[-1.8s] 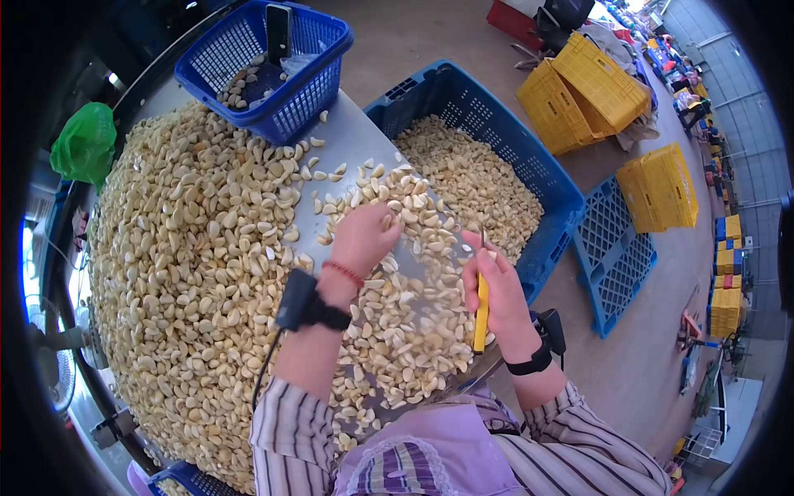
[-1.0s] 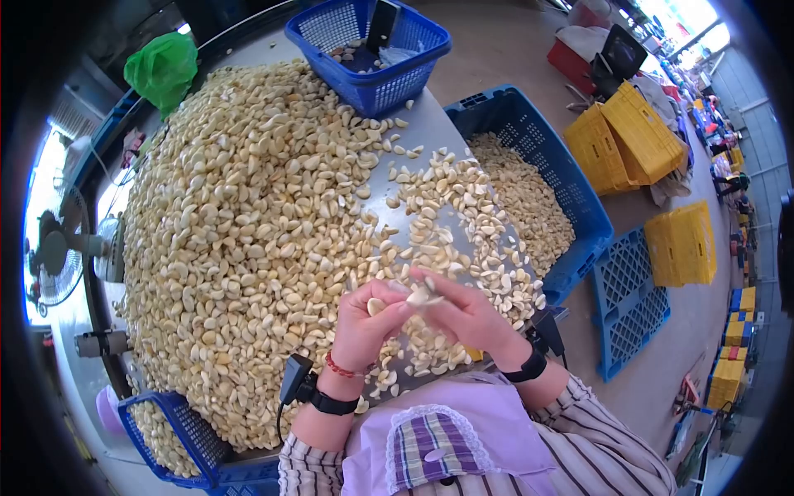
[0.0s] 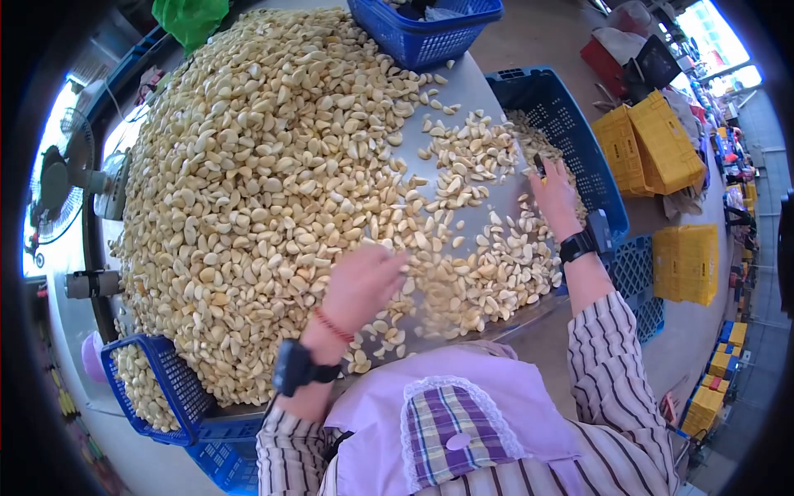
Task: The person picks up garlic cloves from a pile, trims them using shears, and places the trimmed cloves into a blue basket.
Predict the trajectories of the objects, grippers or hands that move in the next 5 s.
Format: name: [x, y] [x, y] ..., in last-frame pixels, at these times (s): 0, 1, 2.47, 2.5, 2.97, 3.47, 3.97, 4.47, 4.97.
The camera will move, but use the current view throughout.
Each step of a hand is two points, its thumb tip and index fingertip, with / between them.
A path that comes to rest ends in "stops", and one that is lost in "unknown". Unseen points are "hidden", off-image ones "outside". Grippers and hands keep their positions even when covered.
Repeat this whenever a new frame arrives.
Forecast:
yellow utility knife: [540, 166] [547, 277] [447, 300] [447, 301] [436, 288] [427, 277] [481, 245] [451, 272] [408, 275]
left hand: [396, 281]/[402, 263] [369, 265]/[360, 261] [424, 300]/[425, 294] [425, 300]/[425, 294] unknown
right hand: [535, 176]/[547, 159] [555, 222]/[543, 211] [435, 324]/[414, 266] [434, 322]/[412, 264] unknown

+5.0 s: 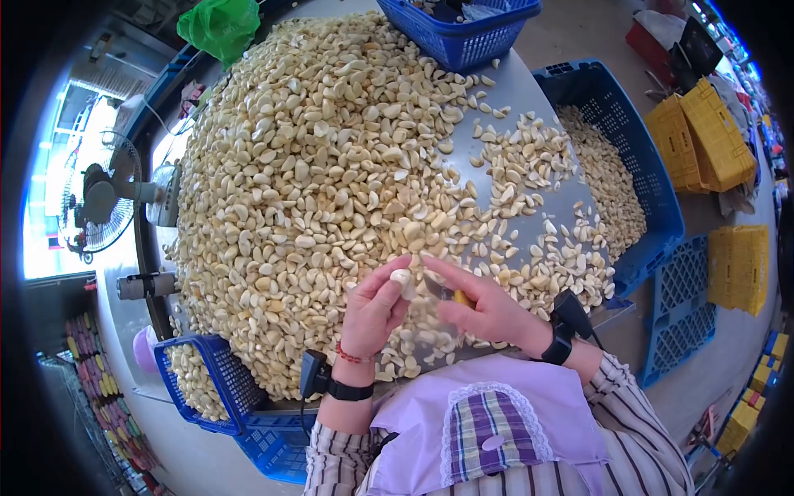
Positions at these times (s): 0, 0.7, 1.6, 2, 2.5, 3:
yellow utility knife: [455, 295] [486, 312] [488, 311] [501, 316] [503, 321] [500, 331]
handful of garlic cloves: [402, 283] hidden [386, 276] [414, 241] [416, 244] [417, 248]
left hand: [393, 278]/[405, 262] [342, 209]/[339, 207] [388, 270]/[391, 266] [425, 246]/[423, 242] [419, 275]/[419, 278] [410, 255]/[410, 252]
right hand: [443, 306]/[430, 258] [459, 280]/[443, 249] [471, 273]/[449, 248] [485, 277]/[471, 244] [480, 288]/[461, 262] [472, 291]/[464, 250]

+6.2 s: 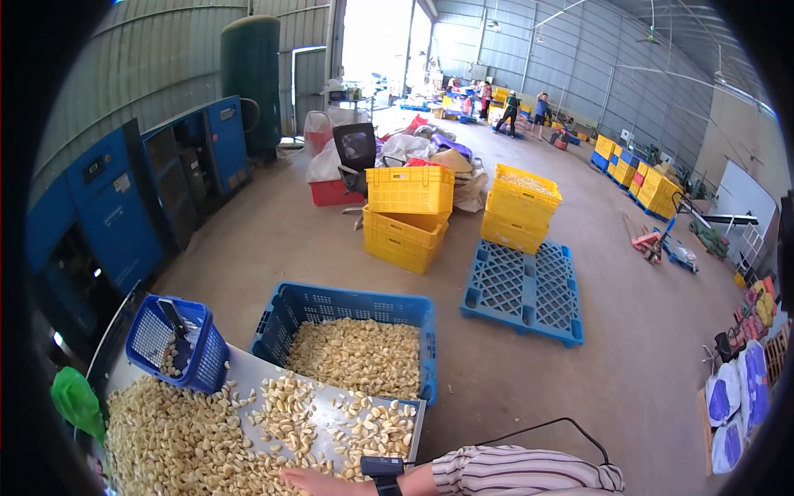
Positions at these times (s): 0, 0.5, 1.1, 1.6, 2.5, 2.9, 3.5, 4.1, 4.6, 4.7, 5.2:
yellow utility knife: hidden [324, 482] [324, 482] [323, 478] [337, 489] outside outside outside [343, 495] outside outside

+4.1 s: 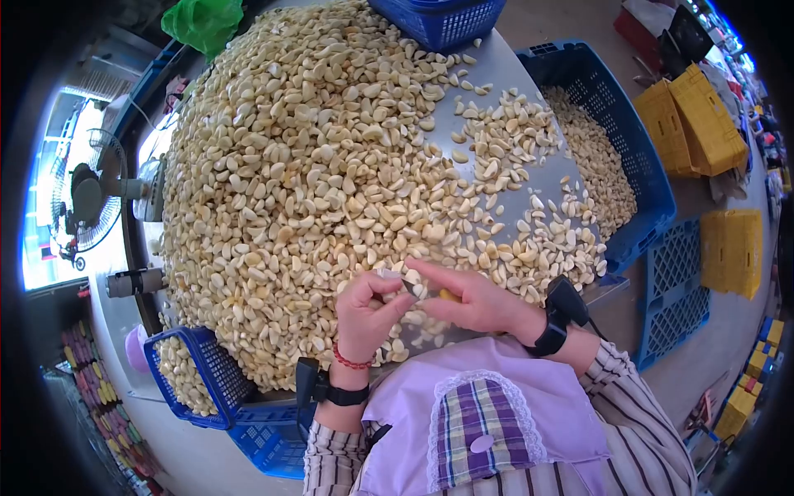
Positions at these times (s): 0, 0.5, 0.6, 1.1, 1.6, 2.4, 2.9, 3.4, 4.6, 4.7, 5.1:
yellow utility knife: [443, 295] [491, 285] [493, 294] [451, 306] [462, 307] [479, 308] [450, 281] [433, 305] [468, 302] [470, 304] [431, 286]
handful of garlic cloves: [407, 283] [396, 270] [398, 266] [407, 290] [386, 291] [334, 305] [346, 288] [377, 312] hidden hidden hidden
left hand: [405, 295]/[393, 288] [394, 275]/[391, 266] [396, 274]/[393, 265] [399, 295]/[398, 293] [384, 287]/[390, 271] [322, 293]/[334, 287] [359, 275]/[356, 269] [388, 297]/[389, 294] [174, 355]/[149, 356] [210, 331]/[189, 324] [283, 318]/[277, 303]
right hand: [428, 308]/[410, 261] [470, 245]/[454, 222] [467, 257]/[452, 230] [432, 324]/[415, 264] [438, 311]/[415, 273] [440, 285]/[419, 253] [438, 290]/[421, 254] [416, 322]/[395, 271] [423, 269]/[411, 267] [422, 274]/[411, 270] [414, 295]/[400, 268]

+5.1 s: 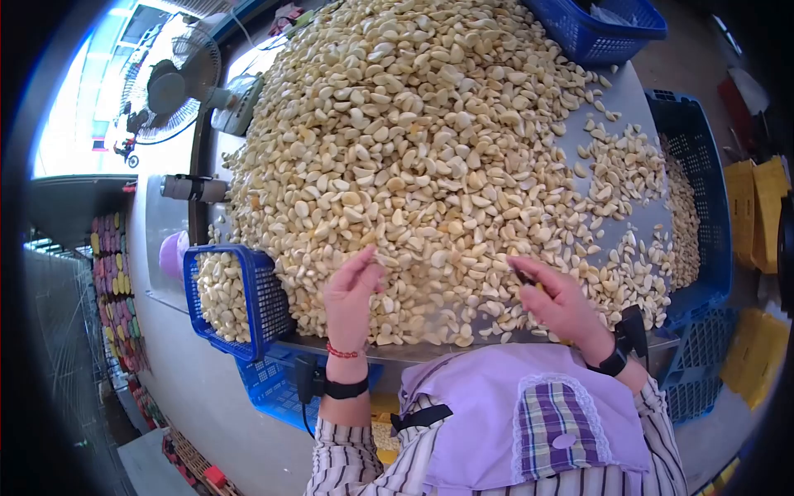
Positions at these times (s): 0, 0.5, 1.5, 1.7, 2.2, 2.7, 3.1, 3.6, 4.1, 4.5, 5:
yellow utility knife: [533, 284] [514, 296] [520, 306] [521, 304] [536, 319] [618, 290] [662, 279] [618, 283] [593, 275] [569, 273] [586, 277]
handful of garlic cloves: hidden [460, 330] [471, 291] [476, 291] [504, 300] [481, 219] [498, 158] [510, 202] [517, 234] [500, 287] [504, 210]
left hand: [374, 270]/[371, 252] [453, 321]/[445, 309] [477, 301]/[475, 280] [482, 301]/[475, 286] [491, 297]/[495, 297] [481, 227]/[472, 217] [480, 144]/[489, 145] [527, 292]/[522, 278] [509, 240]/[513, 236] [496, 269]/[497, 276] [504, 220]/[505, 211]
right hand: [525, 288]/[515, 258] [510, 315]/[490, 279] [503, 320]/[494, 262] [504, 317]/[494, 266] [516, 331]/[503, 273] [624, 238]/[612, 218] [700, 233]/[676, 213] [631, 238]/[608, 226] [582, 265]/[575, 235] [556, 279]/[552, 243] [567, 274]/[566, 236]

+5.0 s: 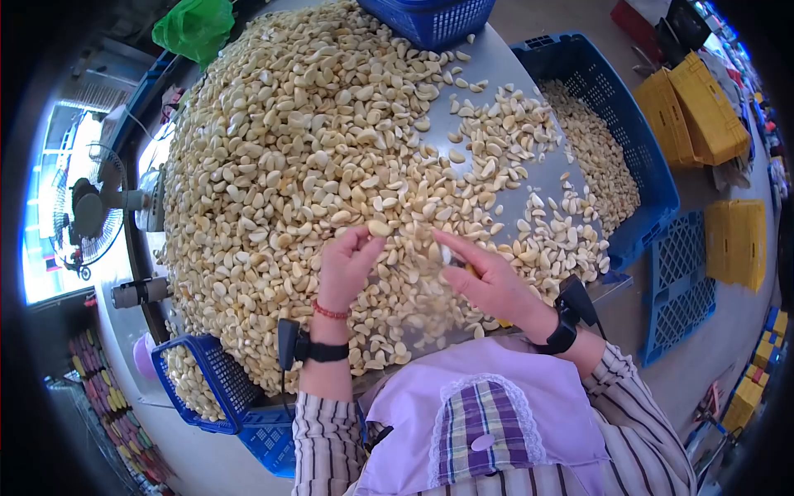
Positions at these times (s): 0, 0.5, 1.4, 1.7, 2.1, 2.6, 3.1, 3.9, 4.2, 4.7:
yellow utility knife: [471, 268] [487, 295] [451, 276] [484, 305] [484, 299] [476, 303] [499, 290] [502, 282] [504, 288] [510, 286]
handful of garlic cloves: [377, 231] [383, 246] [395, 279] [351, 277] [339, 277] [326, 278] [313, 278] [340, 279] [349, 279] [294, 291]
left hand: [379, 241]/[379, 231] [359, 214]/[364, 217] [419, 268]/[413, 263] [366, 264]/[364, 266] [339, 225]/[334, 211] [364, 228]/[349, 214] [276, 268]/[293, 270] [383, 276]/[367, 277] [365, 279]/[369, 271] [277, 288]/[294, 278]
right hand: [447, 274]/[438, 235] [452, 255]/[437, 229] [433, 290]/[428, 234] [443, 264]/[424, 236] [446, 256]/[429, 232] [435, 266]/[423, 240] [468, 245]/[466, 207] [488, 230]/[474, 215] [488, 234]/[472, 220] [494, 236]/[478, 224]

